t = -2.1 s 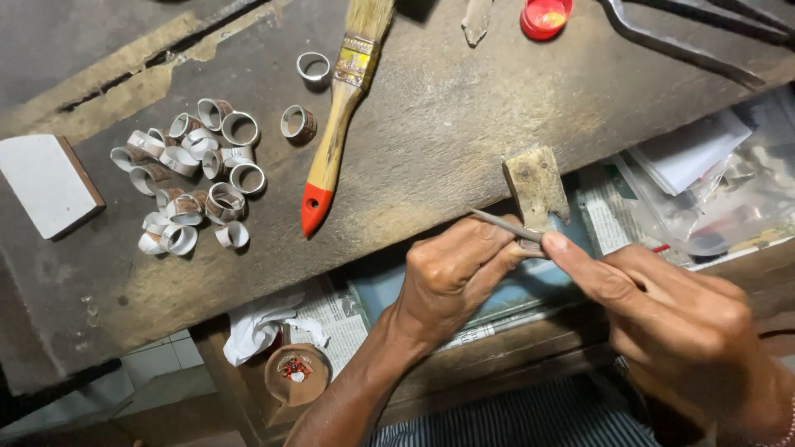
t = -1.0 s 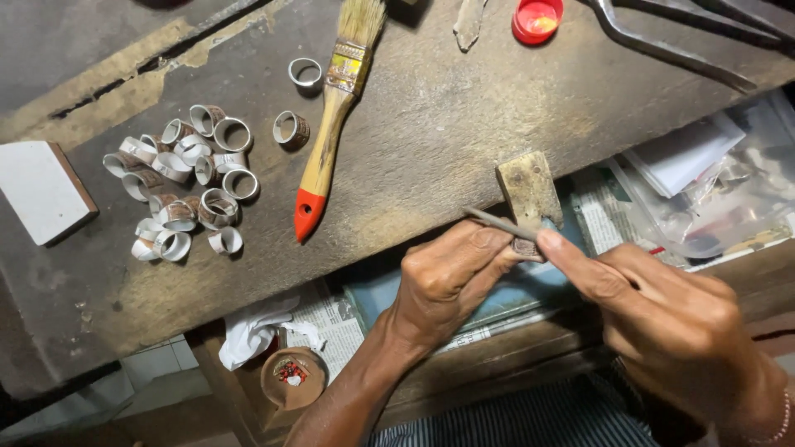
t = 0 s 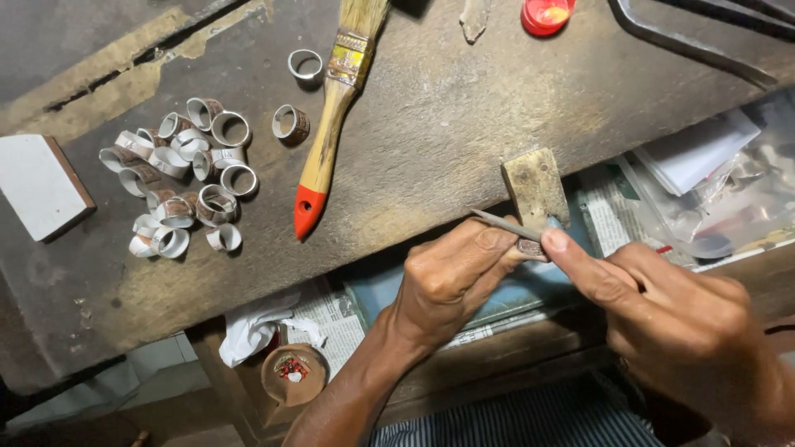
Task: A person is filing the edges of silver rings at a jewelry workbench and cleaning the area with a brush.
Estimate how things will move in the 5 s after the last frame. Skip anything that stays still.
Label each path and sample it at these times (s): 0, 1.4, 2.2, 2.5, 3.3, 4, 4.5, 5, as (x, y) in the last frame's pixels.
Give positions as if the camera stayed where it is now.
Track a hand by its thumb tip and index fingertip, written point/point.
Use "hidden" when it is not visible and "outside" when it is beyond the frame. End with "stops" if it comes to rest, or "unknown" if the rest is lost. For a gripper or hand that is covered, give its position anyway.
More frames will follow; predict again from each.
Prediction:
pointed metal hand file: (515, 228) (548, 251) (510, 232) (536, 249) (541, 245) (529, 241) (523, 238) (523, 236)
right hand: (639, 278)/(553, 241) (632, 298)/(584, 260) (609, 272)/(549, 244) (620, 308)/(576, 257) (620, 301)/(582, 252) (641, 285)/(568, 254) (638, 285)/(562, 252) (630, 274)/(559, 249)

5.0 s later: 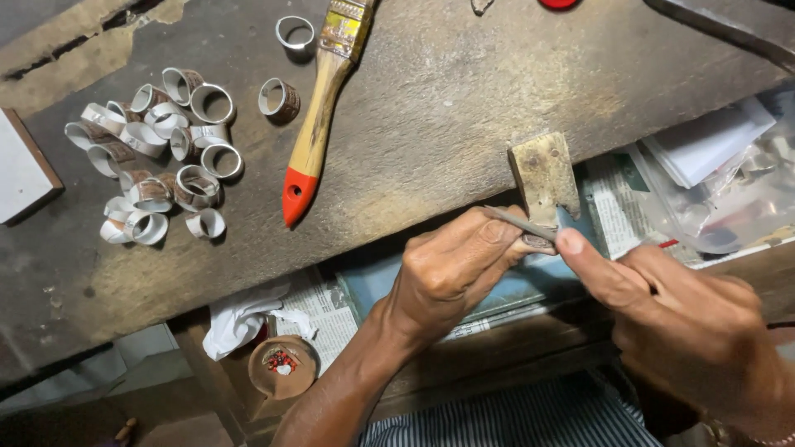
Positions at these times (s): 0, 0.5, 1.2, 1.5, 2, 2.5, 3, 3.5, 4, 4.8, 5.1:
pointed metal hand file: (529, 227) (525, 225) (524, 223) (529, 225) (524, 223) (528, 225) (529, 225) (521, 225) (520, 224) (556, 245) (549, 231)
right hand: (641, 269)/(569, 241) (654, 276)/(568, 237) (631, 265)/(560, 232) (637, 270)/(577, 238) (648, 281)/(564, 236) (644, 274)/(573, 238) (644, 281)/(572, 239) (637, 276)/(562, 237) (638, 273)/(560, 237) (620, 332)/(603, 252) (646, 287)/(590, 245)

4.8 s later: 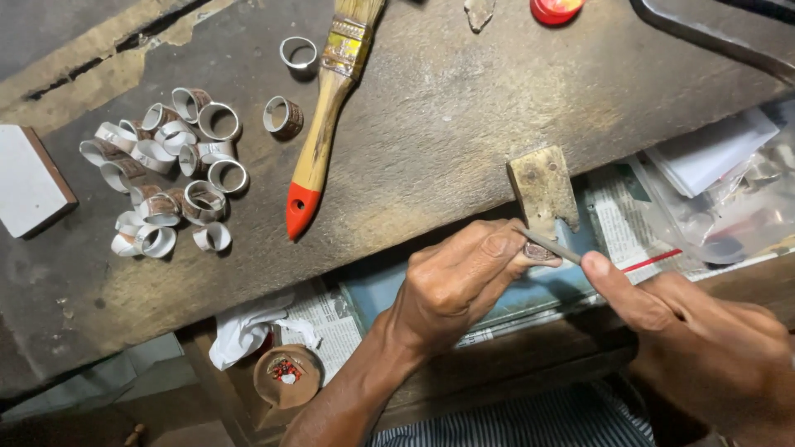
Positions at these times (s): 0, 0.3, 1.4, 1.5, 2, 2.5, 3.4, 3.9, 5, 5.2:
pointed metal hand file: (559, 250) (551, 236) (554, 256) (528, 237) (525, 229) (519, 235) (523, 235) (526, 233) (544, 247) (524, 231)
left hand: (533, 255)/(540, 245) (532, 257)/(548, 244) (531, 258)/(534, 248) (530, 259)/(532, 254) (532, 259)/(533, 246) (529, 257)/(533, 237) (532, 261)/(534, 246) (533, 261)/(531, 246) (531, 262)/(536, 255) (528, 260)/(527, 253)
right hand: (624, 338)/(606, 258) (650, 294)/(593, 251) (643, 345)/(595, 263) (654, 285)/(569, 252) (646, 278)/(566, 245) (644, 279)/(561, 248) (632, 282)/(564, 247) (637, 280)/(569, 244) (654, 313)/(586, 257) (631, 285)/(566, 243)

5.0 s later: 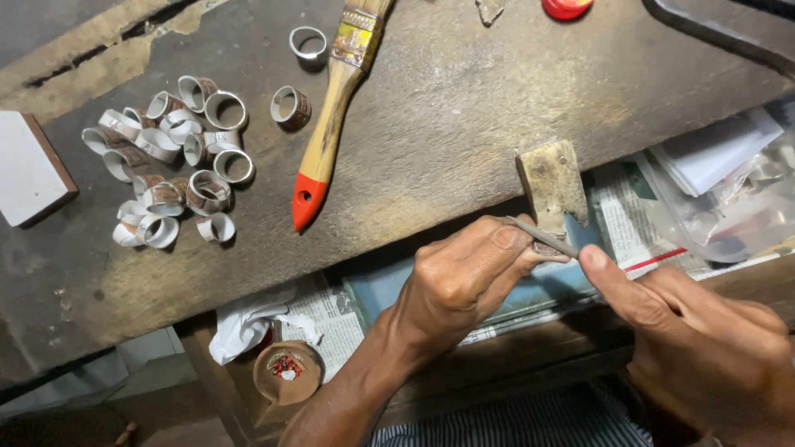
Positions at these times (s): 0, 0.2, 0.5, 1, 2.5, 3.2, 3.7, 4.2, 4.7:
pointed metal hand file: (551, 241) (533, 223) (545, 232) (542, 238) (568, 252) (560, 249) (562, 257) (545, 246) (550, 248)
right hand: (662, 308)/(595, 251) (640, 278)/(576, 235) (663, 290)/(584, 249) (657, 302)/(587, 252) (635, 312)/(611, 267) (635, 297)/(606, 254) (667, 351)/(622, 264) (650, 323)/(595, 257) (637, 377)/(580, 257)

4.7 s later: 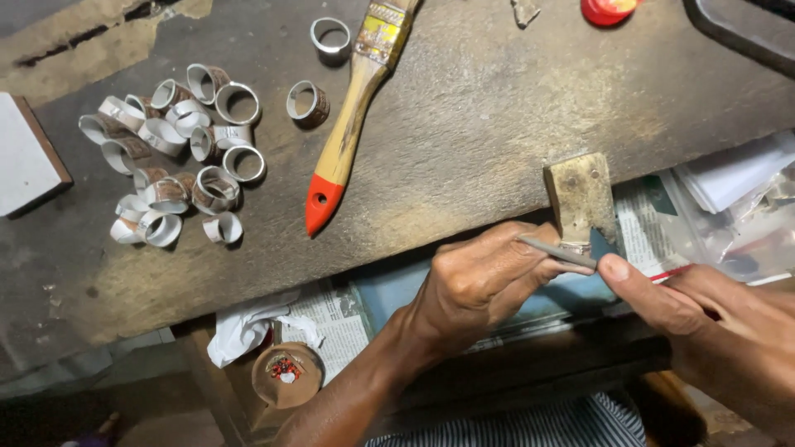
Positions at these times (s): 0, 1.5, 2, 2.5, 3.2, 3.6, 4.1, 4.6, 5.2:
pointed metal hand file: (565, 255) (550, 236) (556, 227) (556, 234) (560, 233) (552, 229) (559, 236) (585, 253) (567, 253)
right hand: (651, 390)/(598, 266) (659, 381)/(603, 250) (671, 316)/(615, 243) (676, 316)/(619, 253) (678, 307)/(611, 249) (689, 286)/(603, 242) (668, 310)/(609, 256) (675, 350)/(637, 266) (652, 366)/(614, 265)

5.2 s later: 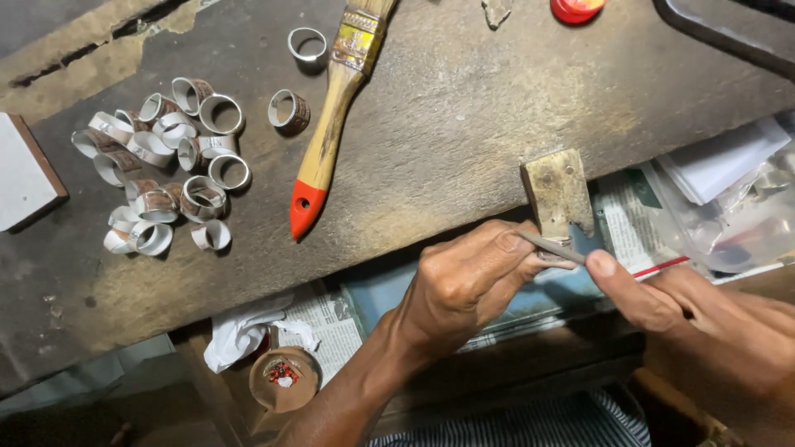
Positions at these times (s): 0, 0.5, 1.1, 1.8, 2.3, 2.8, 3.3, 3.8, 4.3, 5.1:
pointed metal hand file: (558, 250) (542, 246) (562, 252) (558, 245) (557, 244) (540, 226) (643, 217) (575, 252) (542, 230) (562, 254)
right hand: (645, 360)/(604, 260) (668, 315)/(597, 256) (654, 373)/(597, 264) (645, 332)/(596, 261) (648, 312)/(604, 265) (652, 279)/(584, 240) (689, 282)/(681, 245) (660, 316)/(616, 264) (665, 308)/(593, 239) (655, 341)/(610, 265)

